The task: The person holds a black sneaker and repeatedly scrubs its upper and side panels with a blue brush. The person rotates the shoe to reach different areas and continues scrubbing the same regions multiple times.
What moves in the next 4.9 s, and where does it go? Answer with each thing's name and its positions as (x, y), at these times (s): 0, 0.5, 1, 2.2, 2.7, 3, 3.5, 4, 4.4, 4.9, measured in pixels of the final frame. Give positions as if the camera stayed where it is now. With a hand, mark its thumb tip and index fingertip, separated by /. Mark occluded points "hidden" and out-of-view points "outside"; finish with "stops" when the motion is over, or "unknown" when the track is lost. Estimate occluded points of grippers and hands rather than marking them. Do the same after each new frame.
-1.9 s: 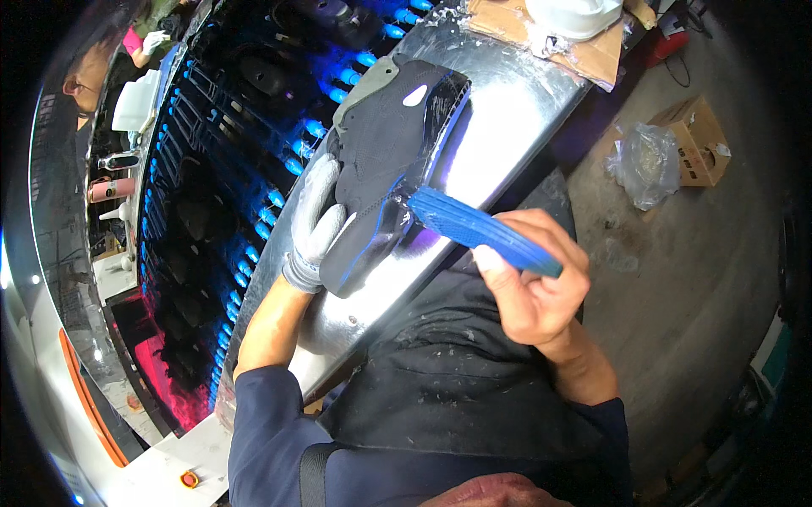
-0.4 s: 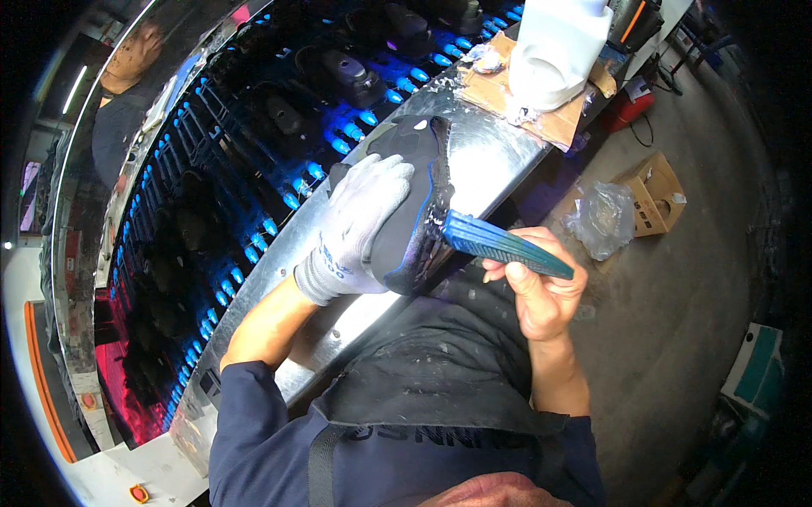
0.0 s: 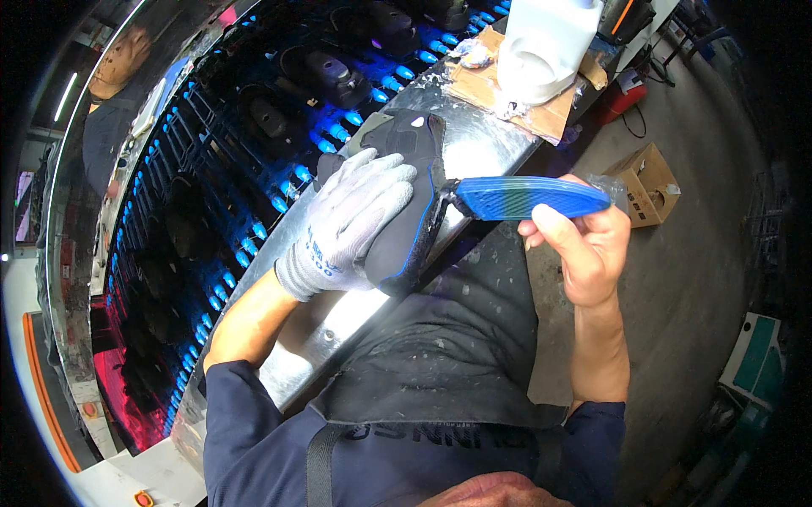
blue-green brush: (525, 198) (524, 243) (536, 295) (600, 219) (602, 98) (572, 66) (567, 66) (570, 108) (515, 154) (528, 135)
black sneaker with blue tongue label: (401, 196) (404, 196) (434, 187) (486, 121) (353, 118) (364, 125) (383, 179) (391, 196) (393, 204) (395, 207)
left hand: (398, 253)/(414, 186) (397, 244)/(421, 172) (434, 229)/(453, 137) (449, 176)/(499, 85) (357, 155)/(353, 106) (273, 149)/(327, 113) (349, 191)/(374, 160) (351, 204)/(382, 158) (341, 213)/(376, 173) (341, 212)/(384, 178)
right hand: (541, 211)/(533, 210) (528, 266)/(532, 243) (540, 316)/(559, 290) (623, 230)/(623, 195) (606, 101)/(604, 100) (574, 73)/(578, 68) (567, 64)/(573, 72) (582, 107)/(572, 110) (528, 164)/(515, 154) (545, 137)/(531, 135)

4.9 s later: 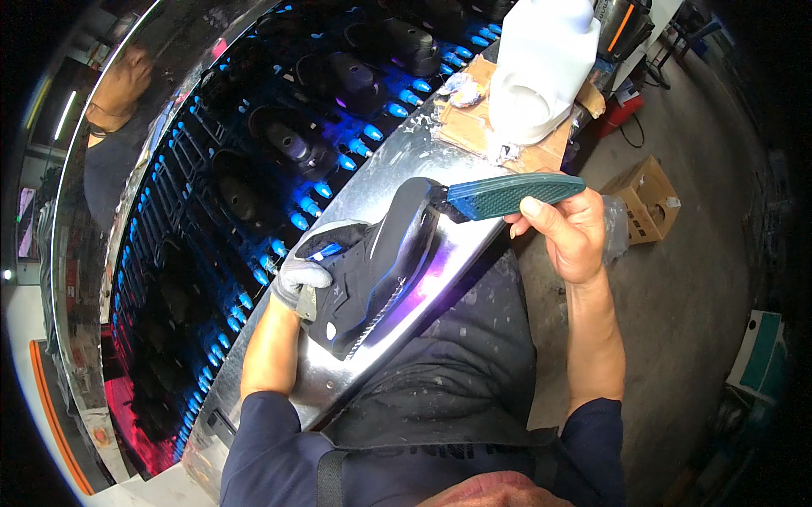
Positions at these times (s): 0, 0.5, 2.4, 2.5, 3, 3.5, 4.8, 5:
blue-green brush: (510, 195) (514, 207) (474, 272) (468, 285) (478, 253) (480, 234) (495, 260) (490, 266)
black sneaker with blue tongue label: (376, 269) (376, 270) (391, 246) (390, 245) (396, 240) (383, 227) (384, 215) (387, 210)
left hand: (320, 281)/(365, 236) (322, 285)/(362, 233) (361, 232)/(379, 193) (360, 236)/(378, 192) (369, 228)/(388, 189) (340, 189)/(393, 180) (348, 185)/(367, 168) (351, 182)/(371, 165)
right hand: (529, 197)/(513, 194) (529, 219)/(519, 208) (490, 280)/(485, 258) (492, 297)/(478, 270) (502, 265)/(490, 241) (485, 250)/(485, 231) (498, 272)/(503, 246) (493, 278)/(501, 255)

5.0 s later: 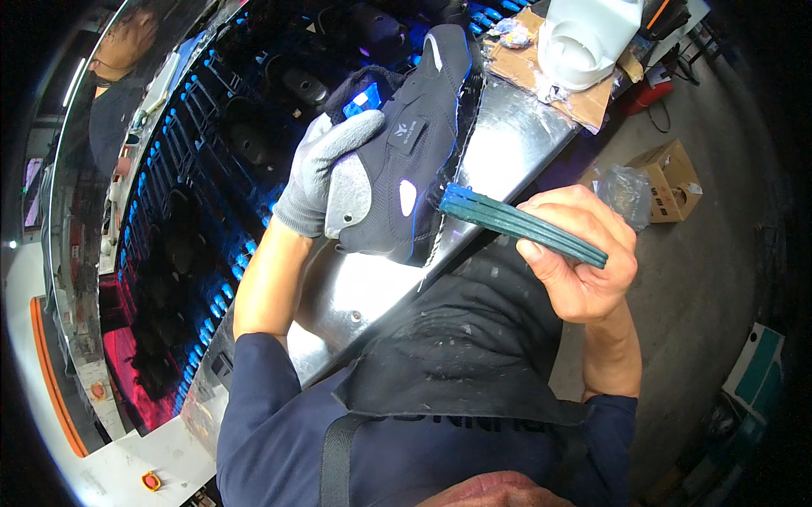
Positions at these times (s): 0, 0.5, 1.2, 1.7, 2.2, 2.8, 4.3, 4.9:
blue-green brush: (518, 223) (512, 240) (522, 203) (542, 192) (550, 169) (558, 154) (520, 158) (532, 102)
black sneaker with blue tongue label: (406, 155) (406, 147) (393, 118) (394, 101) (398, 78) (409, 66) (424, 149) (362, 184)
left hand: (367, 122)/(391, 106) (364, 110)/(386, 97) (342, 81)/(379, 71) (335, 51)/(387, 41) (346, 30)/(401, 27) (358, 35)/(393, 16) (394, 126)/(441, 125) (299, 178)/(333, 157)
right hand: (519, 237)/(531, 211) (523, 250)/(521, 217) (533, 208)/(530, 179) (560, 194)/(550, 163) (581, 178)/(566, 136) (615, 175)/(584, 137) (520, 193)/(521, 170) (551, 109)/(531, 109)

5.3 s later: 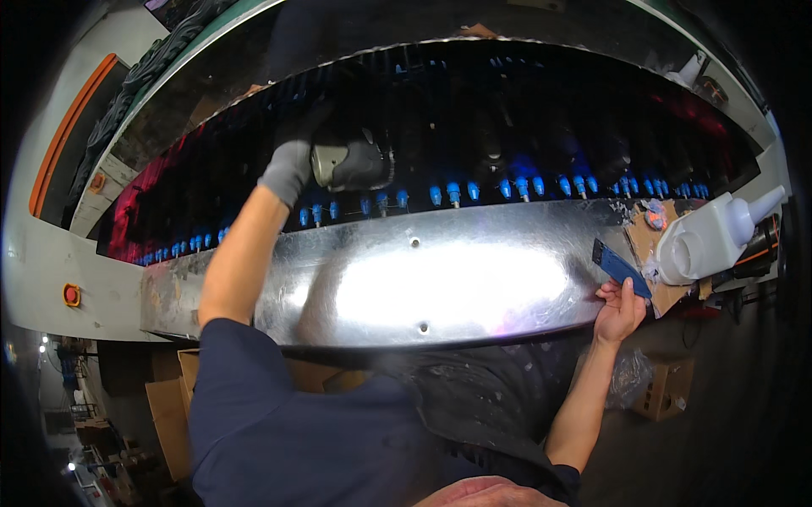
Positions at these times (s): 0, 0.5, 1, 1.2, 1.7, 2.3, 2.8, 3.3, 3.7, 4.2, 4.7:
blue-green brush: (620, 269) (623, 283) (620, 269) (617, 269) (645, 288) (702, 299) (688, 260) (701, 281) (631, 297) (637, 289) (626, 298)
black sneaker: hidden hidden hidden (468, 136) (517, 270) (581, 218) (583, 247) (548, 253) (524, 252) stops
left hand: (315, 105)/(333, 106) (337, 109)/(333, 94) (468, 111)/(449, 84) (480, 125)/(466, 105) (454, 252)/(512, 223) (566, 271)/(607, 186) (562, 302)/(602, 220) (513, 284)/(540, 237) (486, 239)/(497, 212) (483, 257)/(491, 220) (491, 257)/(495, 222)
right hand: (631, 280)/(619, 274) (629, 293)/(619, 291) (629, 277)/(618, 276) (625, 278)/(613, 277) (651, 301)/(643, 292) (703, 303)/(698, 300) (689, 262)/(695, 269) (708, 290)/(701, 285) (638, 306)/(632, 297) (638, 297)/(636, 291) (625, 303)/(634, 293)

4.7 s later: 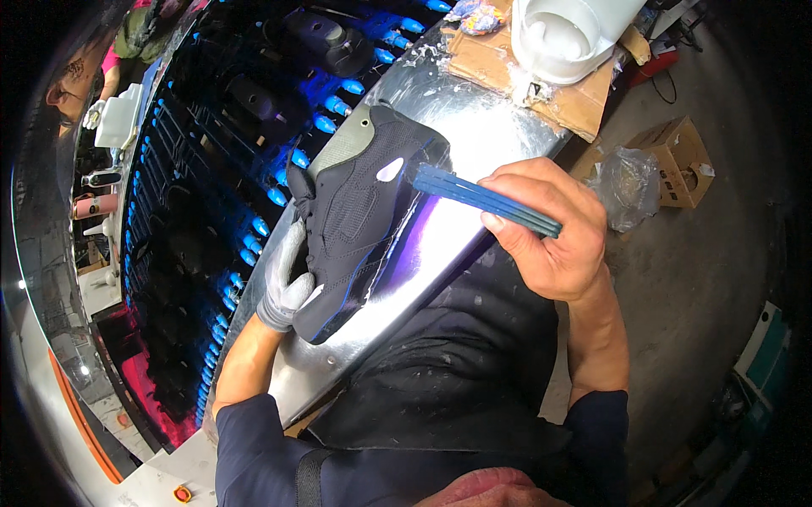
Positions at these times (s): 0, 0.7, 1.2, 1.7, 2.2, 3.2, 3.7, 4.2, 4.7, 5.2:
blue-green brush: (485, 200) (469, 260) (463, 259) (471, 261) (460, 297) (582, 216) (570, 270) (558, 359) (595, 354) (626, 333)
black sneaker: (364, 218) (363, 212) (369, 200) (377, 203) (378, 202) (410, 211) (420, 209) (437, 209) (485, 188) (524, 153)
left hand: (310, 276)/(312, 213) (303, 266)/(305, 213) (354, 250)/(353, 218) (370, 257)/(369, 222) (372, 260)/(366, 221) (415, 273)/(416, 200) (405, 264)/(431, 193) (437, 255)/(452, 153) (468, 229)/(517, 116) (474, 194)/(542, 97)
right hand: (491, 207)/(492, 184) (472, 266)/(476, 243) (465, 276)/(461, 259) (477, 277)/(481, 255) (470, 304)/(465, 281) (601, 239)/(590, 218) (579, 293)/(579, 273) (560, 362)/(578, 356) (599, 356)/(621, 352) (645, 343)/(656, 338)

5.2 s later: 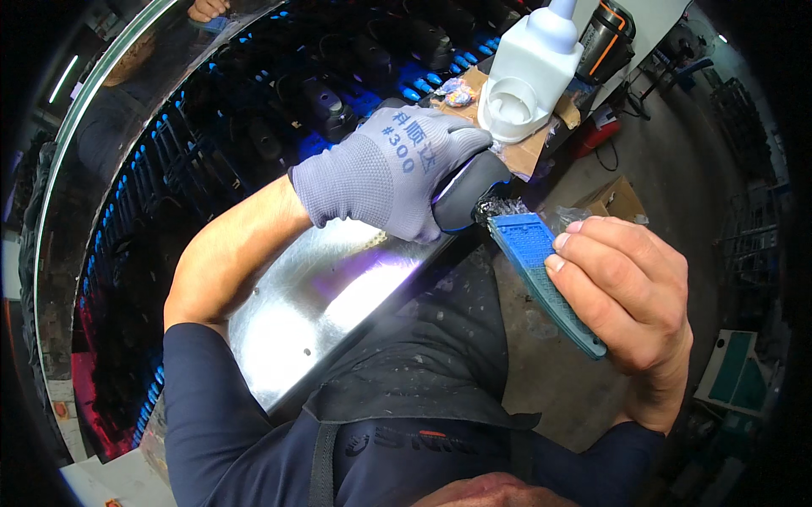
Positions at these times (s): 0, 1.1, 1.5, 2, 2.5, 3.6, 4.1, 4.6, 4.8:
blue-green brush: (543, 274) (538, 106) (542, 108) (527, 149) (513, 162) (490, 229) (501, 200) (478, 222) (467, 240)
black sneaker: (467, 188) (371, 142) (370, 200) (371, 214) (374, 225) (382, 219) (390, 210) stops
left hand: (431, 218)/(481, 151) (316, 177)/(348, 117) (335, 207)/(360, 172) (325, 230)/(354, 183) (316, 244)/(357, 199) (339, 229)/(369, 184) (353, 213)/(376, 173) (359, 210)/(382, 170) (362, 209)/(385, 170)
right hand: (563, 287)/(562, 263) (539, 110)/(544, 106) (544, 106)/(544, 113) (542, 151)/(530, 150) (527, 170)/(516, 165) (494, 240)/(495, 216) (504, 214)/(507, 198) (487, 235)/(487, 210) (485, 252)/(478, 225)

